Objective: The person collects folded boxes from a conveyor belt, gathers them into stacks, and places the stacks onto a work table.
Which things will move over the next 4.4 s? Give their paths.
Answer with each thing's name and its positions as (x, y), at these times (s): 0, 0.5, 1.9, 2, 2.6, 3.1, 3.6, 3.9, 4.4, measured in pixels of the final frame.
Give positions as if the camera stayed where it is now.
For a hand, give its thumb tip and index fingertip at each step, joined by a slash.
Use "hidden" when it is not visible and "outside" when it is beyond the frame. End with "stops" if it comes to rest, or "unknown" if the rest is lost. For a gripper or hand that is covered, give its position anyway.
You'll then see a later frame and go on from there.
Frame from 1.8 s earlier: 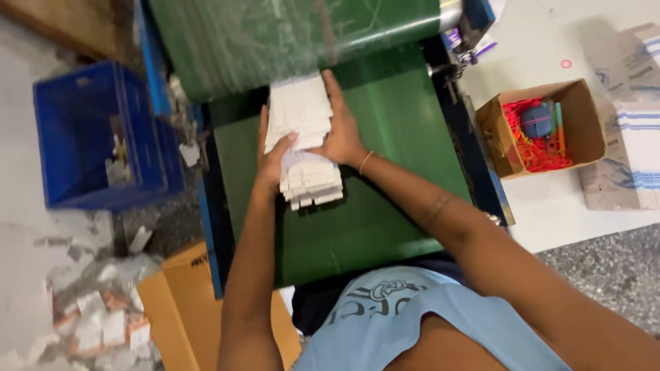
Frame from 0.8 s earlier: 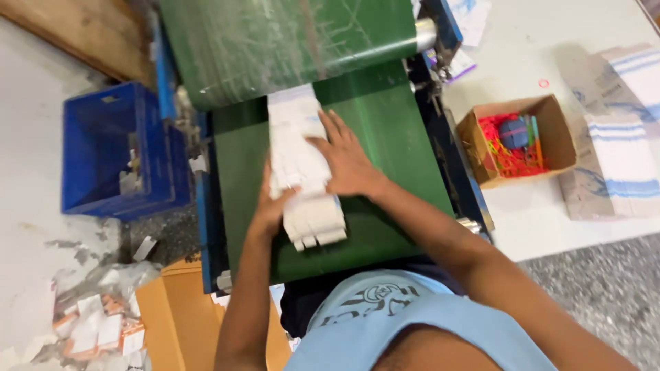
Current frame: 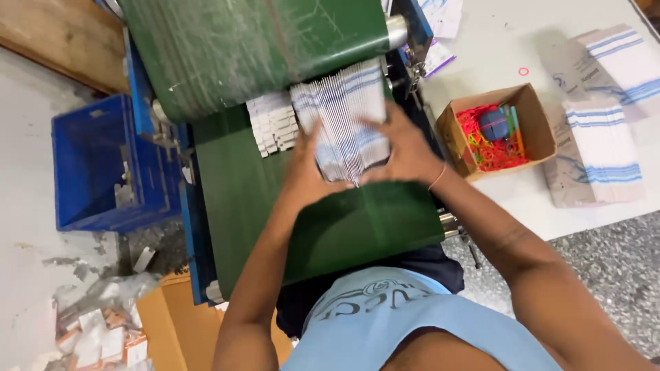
stack of folded white and blue boxes: (345, 122) (347, 120) (341, 122) (343, 123) (345, 131) (347, 126) (348, 139) (355, 135) (365, 124)
small batch of folded white boxes: (273, 124) (273, 124) (273, 124) (273, 124) (273, 124) (273, 124) (277, 143) (282, 132) (240, 160)
left hand: (352, 195)/(321, 125) (357, 186)/(335, 119) (375, 189)/(323, 128) (375, 190)/(325, 131) (378, 195)/(331, 142) (347, 206)/(328, 181) (267, 182)/(268, 179) (271, 152)/(276, 151) (252, 218)/(237, 200)
right hand: (364, 184)/(361, 119) (359, 179)/(352, 124) (339, 146)/(373, 82) (338, 148)/(372, 83) (344, 161)/(370, 96) (346, 150)/(375, 86) (347, 157)/(377, 95) (353, 159)/(384, 92) (353, 141)/(394, 83)

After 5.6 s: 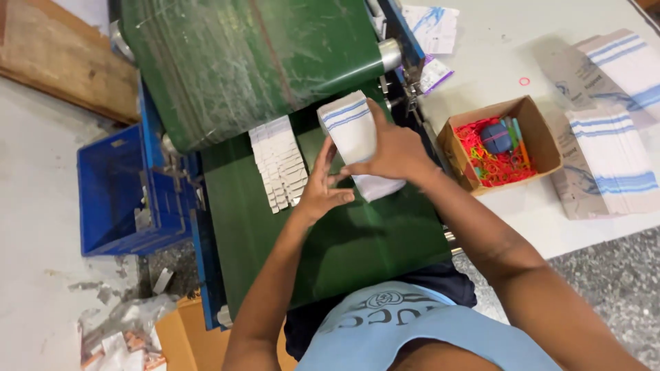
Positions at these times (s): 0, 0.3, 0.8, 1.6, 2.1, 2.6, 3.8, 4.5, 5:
stack of folded white and blue boxes: (357, 142) (354, 138) (381, 228) (572, 252) (554, 237) (440, 232) (369, 198) (445, 181) (538, 180)
thin rubber band: hidden hidden hidden hidden hidden hidden (364, 172) (445, 170) (522, 194)
left hand: (354, 195)/(328, 137) (353, 183)/(329, 146) (375, 241)/(369, 218) (470, 170)/(471, 169) (487, 169)/(483, 163) (413, 230)/(415, 223) (339, 255)/(328, 233) (391, 229)/(371, 251) (452, 288)/(448, 276)
right hand: (351, 171)/(374, 97) (349, 162)/(375, 97) (400, 245)/(394, 195) (581, 285)/(565, 246) (565, 270)/(544, 232) (476, 257)/(443, 223) (382, 219)/(360, 197) (446, 199)/(434, 176) (531, 204)/(535, 176)

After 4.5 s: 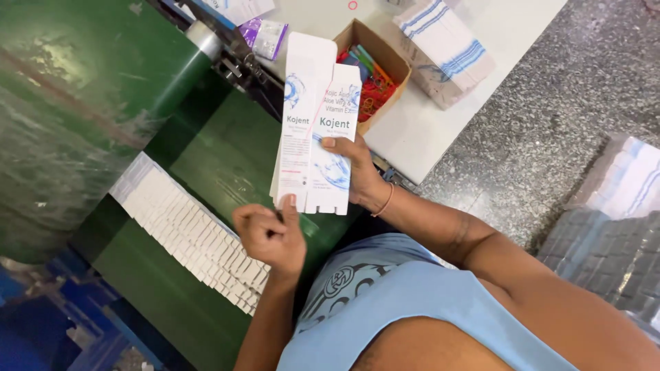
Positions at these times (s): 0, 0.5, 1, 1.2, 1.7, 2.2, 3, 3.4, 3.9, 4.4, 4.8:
stack of folded white and blue boxes: (318, 129) (396, 87) (549, 43) (543, 42) (520, 20) hidden hidden hidden hidden hidden hidden
stack of folded white and blue boxes: (191, 235) (191, 235) (191, 235) (191, 235) (191, 235) (191, 235) (177, 221) (175, 227) (175, 228) (173, 228) (178, 231)
thin rubber band: (315, 118) (390, 107) hidden hidden hidden hidden hidden hidden hidden hidden hidden
left hand: (293, 200)/(284, 230) (374, 221)/(366, 212) (367, 224)/(365, 218) (372, 220)/(369, 214) (355, 221)/(352, 214) (209, 310)/(186, 312) (154, 225)/(127, 219) (155, 234)/(127, 226) (158, 239)/(133, 230) (157, 243)/(134, 236) (165, 247)/(143, 237)
right hand: (327, 145)/(311, 128) (399, 113)/(394, 84) (542, 19)/(573, 14) (517, 37)/(555, 16) (516, 13)/outside (277, 233)/(259, 202) (162, 239)/(124, 200) (164, 247)/(124, 207) (173, 253)/(130, 222) (172, 263)/(131, 232) (176, 268)/(137, 235)

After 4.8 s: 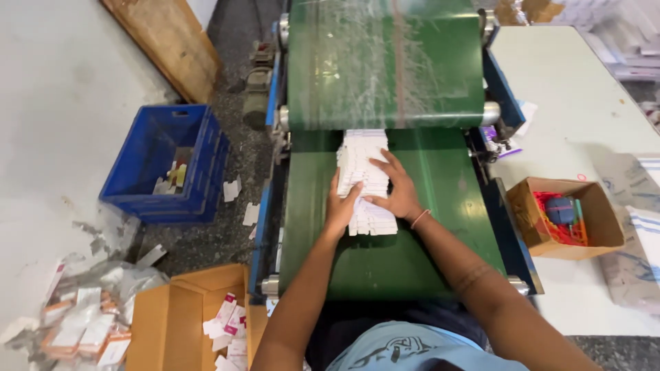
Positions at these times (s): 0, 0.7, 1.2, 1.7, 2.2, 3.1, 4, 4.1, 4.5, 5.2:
stack of folded white and blue boxes: (366, 185) (366, 192) (367, 195) (367, 198) (409, 249) (459, 157) (471, 164) (472, 165) (461, 169) (427, 171)
small batch of folded white boxes: hidden hidden hidden hidden (396, 143) (396, 143) (396, 143) (398, 140) (380, 147) (382, 154)
left hand: (360, 185)/(344, 169) (358, 192)/(344, 178) (360, 199)/(343, 183) (362, 202)/(342, 181) (397, 281)/(399, 234) (475, 198)/(466, 142) (467, 203)/(460, 149) (440, 175)/(448, 150) (408, 179)/(410, 176) (379, 159)/(378, 163)
right hand: (365, 200)/(372, 160) (371, 206)/(378, 163) (373, 213)/(380, 167) (379, 171)/(385, 135) (432, 271)/(450, 219) (481, 192)/(488, 149) (475, 167)/(505, 122) (476, 168)/(505, 124) (466, 171)/(488, 128) (429, 178)/(444, 130)

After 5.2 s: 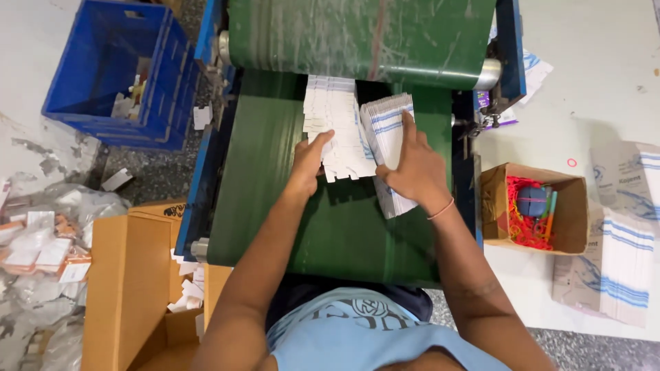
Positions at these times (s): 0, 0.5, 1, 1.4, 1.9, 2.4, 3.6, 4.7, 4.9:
stack of folded white and blue boxes: (392, 153) (407, 152) (425, 154) (420, 135) (422, 139) (421, 137) (543, 296) (438, 254) (433, 238)
small batch of folded white boxes: (337, 129) (320, 140) (397, 140) hidden hidden hidden hidden hidden hidden
left hand: (332, 134)/(334, 137) (305, 137)/(301, 118) (385, 208)/(390, 150) (404, 197)/(405, 121) (401, 208)/(399, 115) (409, 199)/(396, 130) (524, 226)/(530, 224) (395, 185)/(406, 193) (413, 185)/(421, 182)
right hand: (381, 171)/(412, 111) (398, 164)/(435, 111) (407, 175)/(439, 128) (414, 199)/(427, 139) (409, 177)/(438, 110) (413, 158)/(466, 109) (538, 326)/(525, 285) (467, 280)/(438, 235) (452, 277)/(444, 215)

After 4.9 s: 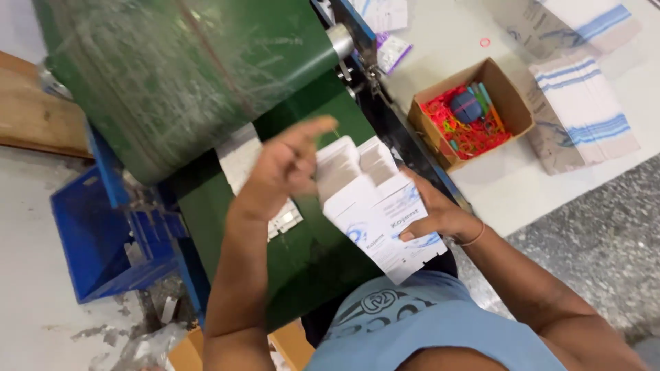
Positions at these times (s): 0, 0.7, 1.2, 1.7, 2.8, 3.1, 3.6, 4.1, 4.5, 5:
stack of folded white and blue boxes: (379, 206) (344, 142) (309, 151) (318, 125) (432, 174) outside outside (640, 81) hidden hidden
stack of folded white and blue boxes: (247, 165) (247, 165) (247, 165) (247, 165) (247, 165) (247, 165) (247, 165) (247, 165) (247, 165) (243, 186)
left hand: (330, 174)/(339, 165) (329, 206)/(311, 214) (362, 225)/(312, 173) (349, 186)/(310, 131) (392, 242)/(362, 190) (415, 247)/(409, 210) (429, 240)/(423, 216) (382, 233)/(377, 221) (288, 297)/(250, 278) (257, 188)/(254, 177)
right hand: (411, 232)/(381, 177) (357, 148)/(343, 133) (321, 178)/(347, 111) (341, 189)/(332, 116) (456, 189)/(458, 134) outside (622, 123)/outside (507, 102)/(527, 80) (323, 276)/(317, 239) (255, 183)/(250, 145)

